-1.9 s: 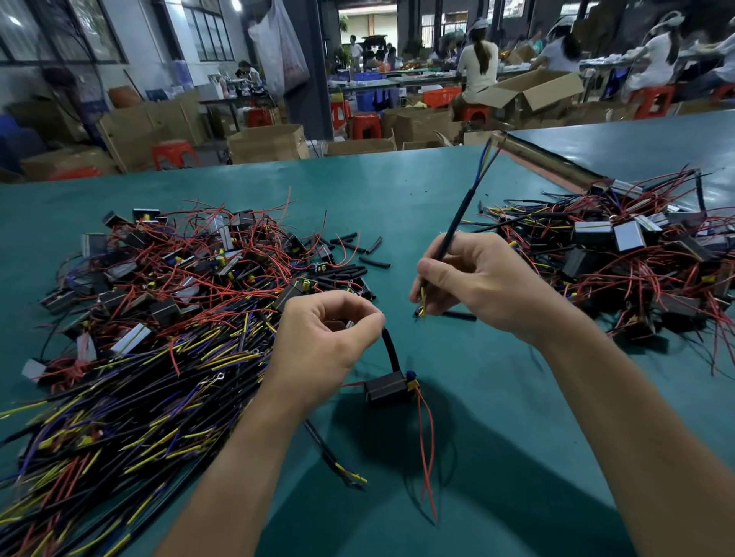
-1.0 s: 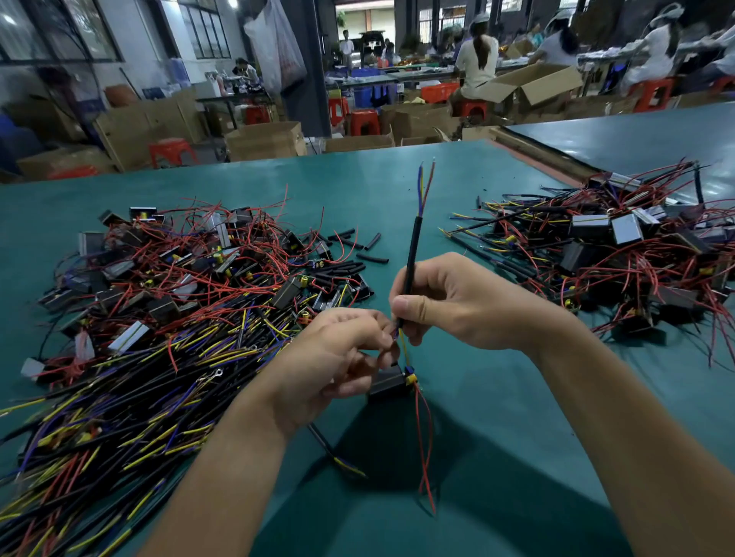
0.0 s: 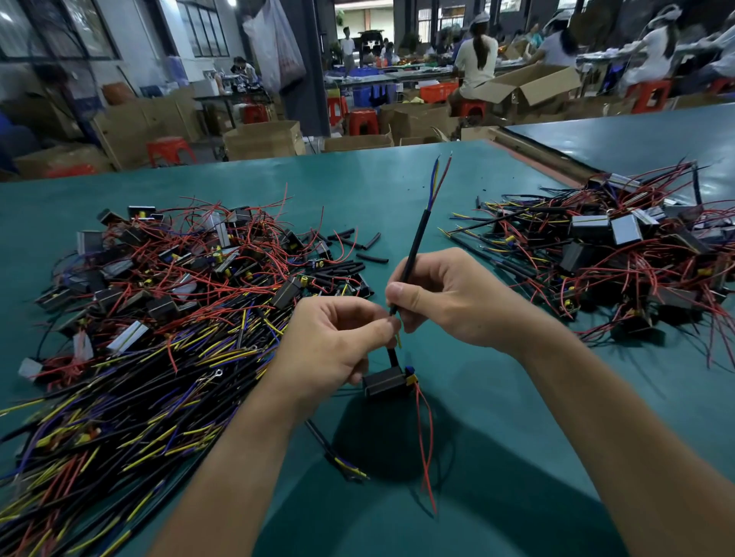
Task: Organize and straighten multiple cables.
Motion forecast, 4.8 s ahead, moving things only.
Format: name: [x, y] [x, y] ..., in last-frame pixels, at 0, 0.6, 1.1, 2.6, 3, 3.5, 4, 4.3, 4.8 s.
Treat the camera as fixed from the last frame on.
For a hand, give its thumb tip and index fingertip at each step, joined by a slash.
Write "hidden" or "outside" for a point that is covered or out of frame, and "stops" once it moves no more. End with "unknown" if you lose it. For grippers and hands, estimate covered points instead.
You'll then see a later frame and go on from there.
black sheathed cable with coloured wire ends: [416, 245] [423, 241] [440, 237] [435, 250] [436, 245] [426, 249] [430, 240] [424, 250] [425, 251]
left hand: [394, 320]/[397, 331] [381, 302]/[382, 314] [371, 292]/[380, 307] [368, 298]/[378, 306] [375, 295]/[382, 309] [377, 305]/[382, 320] [388, 333]/[381, 328] [385, 328]/[386, 326] [390, 323]/[388, 320]
right hand: [384, 287]/[392, 302] [383, 265]/[383, 286] [395, 272]/[403, 267] [387, 293]/[377, 300] [387, 295]/[393, 305] [382, 290]/[384, 301] [384, 289]/[391, 299] [382, 301]/[388, 309] [384, 303]/[387, 310]

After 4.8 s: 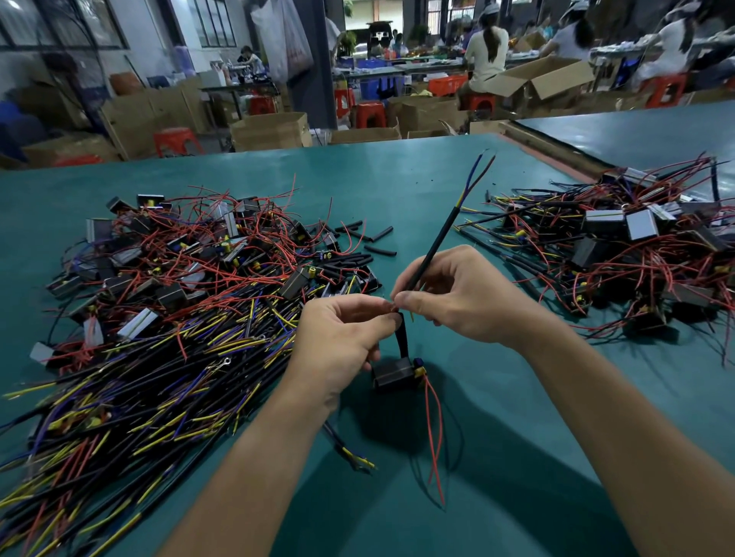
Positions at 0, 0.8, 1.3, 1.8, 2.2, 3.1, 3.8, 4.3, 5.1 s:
left hand: [400, 315]/[398, 312] [396, 307]/[401, 311] [400, 312]/[406, 315] [400, 313]/[395, 315] [414, 308]/[408, 313] [406, 317]/[407, 323] [402, 307]/[409, 317] [404, 309]/[404, 315] [417, 321]/[409, 320]
right hand: [394, 295]/[398, 302] [405, 297]/[406, 308] [405, 297]/[409, 308] [405, 297]/[410, 313] [405, 297]/[408, 311] [397, 299]/[400, 298] [405, 301]/[415, 307] [404, 299]/[412, 306] [403, 298]/[407, 304]

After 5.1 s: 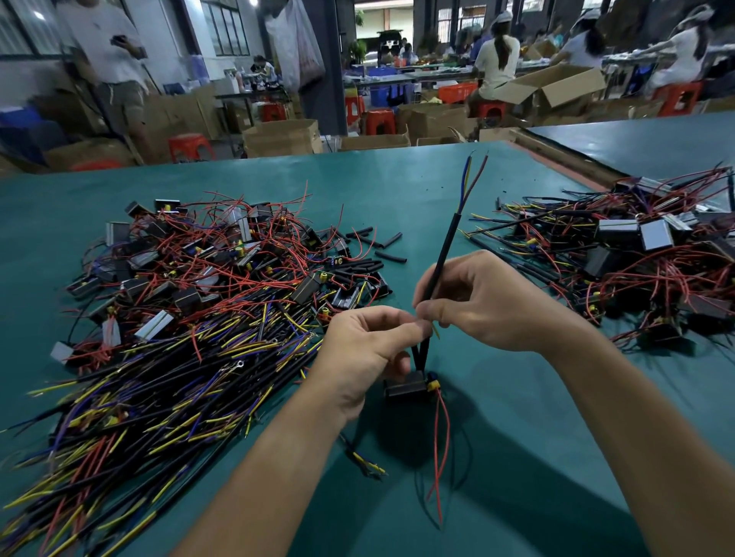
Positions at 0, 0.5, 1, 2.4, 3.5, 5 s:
black sheathed cable with coloured wire ends: [443, 253] [444, 248] [453, 247] [453, 248] [461, 251] [461, 252]
left hand: [429, 329]/[421, 328] [425, 322]/[427, 325] [425, 327]/[425, 327] [426, 324]/[431, 328] [376, 298]/[391, 300] [421, 316]/[417, 330]

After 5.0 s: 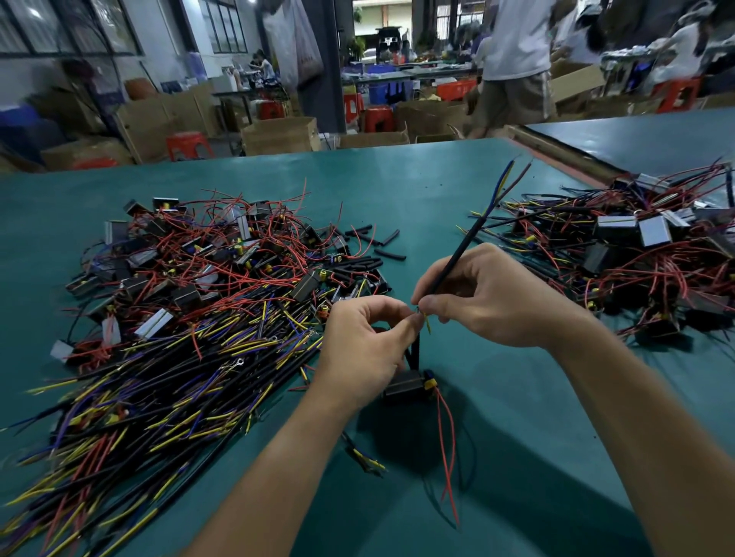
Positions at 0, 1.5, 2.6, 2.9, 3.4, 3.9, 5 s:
left hand: [421, 313]/[418, 326] [401, 311]/[395, 316] [418, 315]/[418, 307] [419, 314]/[409, 317] [417, 315]/[421, 313] [420, 312]/[421, 319] [423, 320]/[420, 329]
right hand: [417, 300]/[417, 307] [424, 295]/[422, 292] [416, 298]/[423, 297] stops

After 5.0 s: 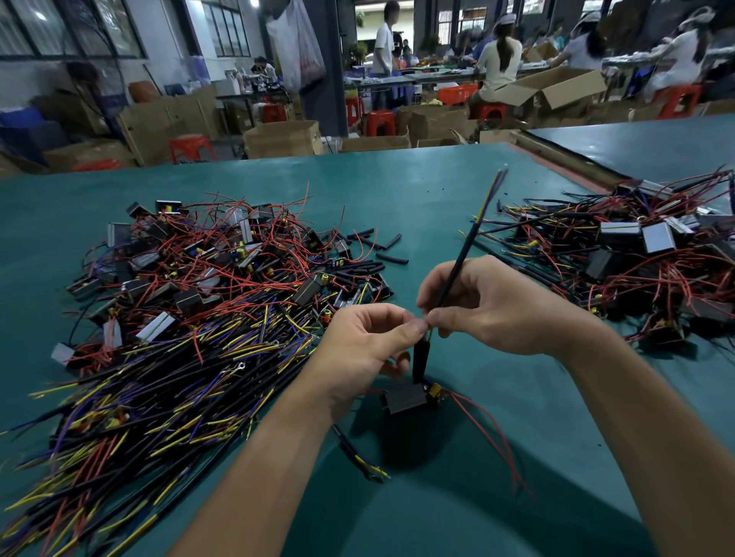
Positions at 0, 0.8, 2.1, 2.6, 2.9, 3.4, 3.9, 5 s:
black sheathed cable with coloured wire ends: [462, 257] [436, 284] [428, 257] [440, 253] [442, 252] [441, 254] [441, 253] [362, 253]
small dark metal module with red wires and black sleeves: [405, 399] [406, 399] [422, 410] [428, 409] [424, 404] [419, 403] [418, 402] [402, 388]
left hand: [425, 325]/[422, 335] [433, 338]/[425, 350] [412, 324]/[411, 331] [416, 317]/[411, 326] [410, 319]/[413, 323] [408, 314]/[413, 322] [404, 313]/[414, 317] [389, 301]/[382, 302]
right hand: [425, 314]/[424, 308] [433, 334]/[415, 323] [414, 316]/[419, 317] [417, 306]/[419, 310] [419, 306]/[421, 307] [417, 311]/[420, 308] [413, 295]/[418, 299] [379, 337]/[389, 352]

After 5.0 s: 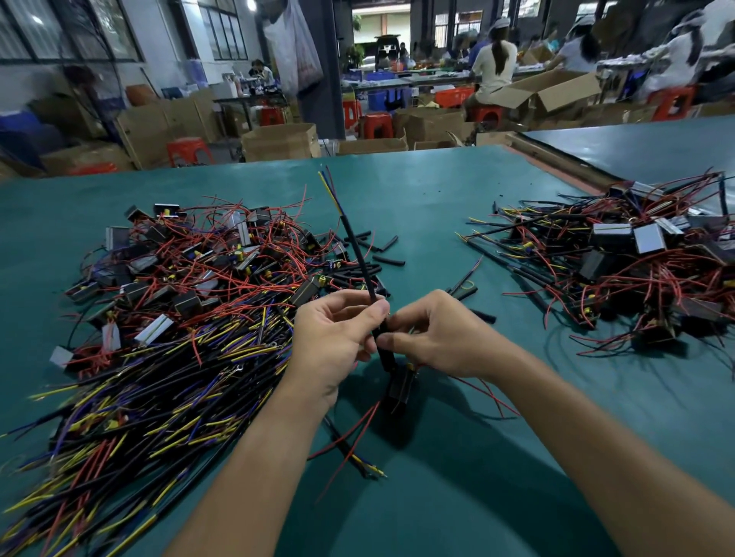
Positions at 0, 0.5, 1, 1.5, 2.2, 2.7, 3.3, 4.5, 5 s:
black sheathed cable with coloured wire ends: [358, 255] [336, 257] [336, 263] [340, 264] [345, 254] [349, 252] [404, 242] [411, 245] [412, 249]
small dark metal module with red wires and black sleeves: [399, 388] [406, 389] [416, 388] [423, 391] [416, 389] [417, 385] [416, 378] [413, 388] [408, 390]
left hand: [386, 302]/[378, 304] [369, 286]/[374, 295] [377, 302]/[373, 296] [374, 288]/[374, 310] [378, 288]/[379, 309] [381, 288]/[389, 304] [400, 325]/[381, 314] [403, 312]/[410, 307] [401, 312]/[409, 307]
right hand: [376, 338]/[385, 353] [382, 320]/[397, 333] [380, 321]/[403, 334] [383, 328]/[403, 333] [378, 318]/[396, 329] [379, 310]/[390, 315] [401, 292]/[407, 296] stops

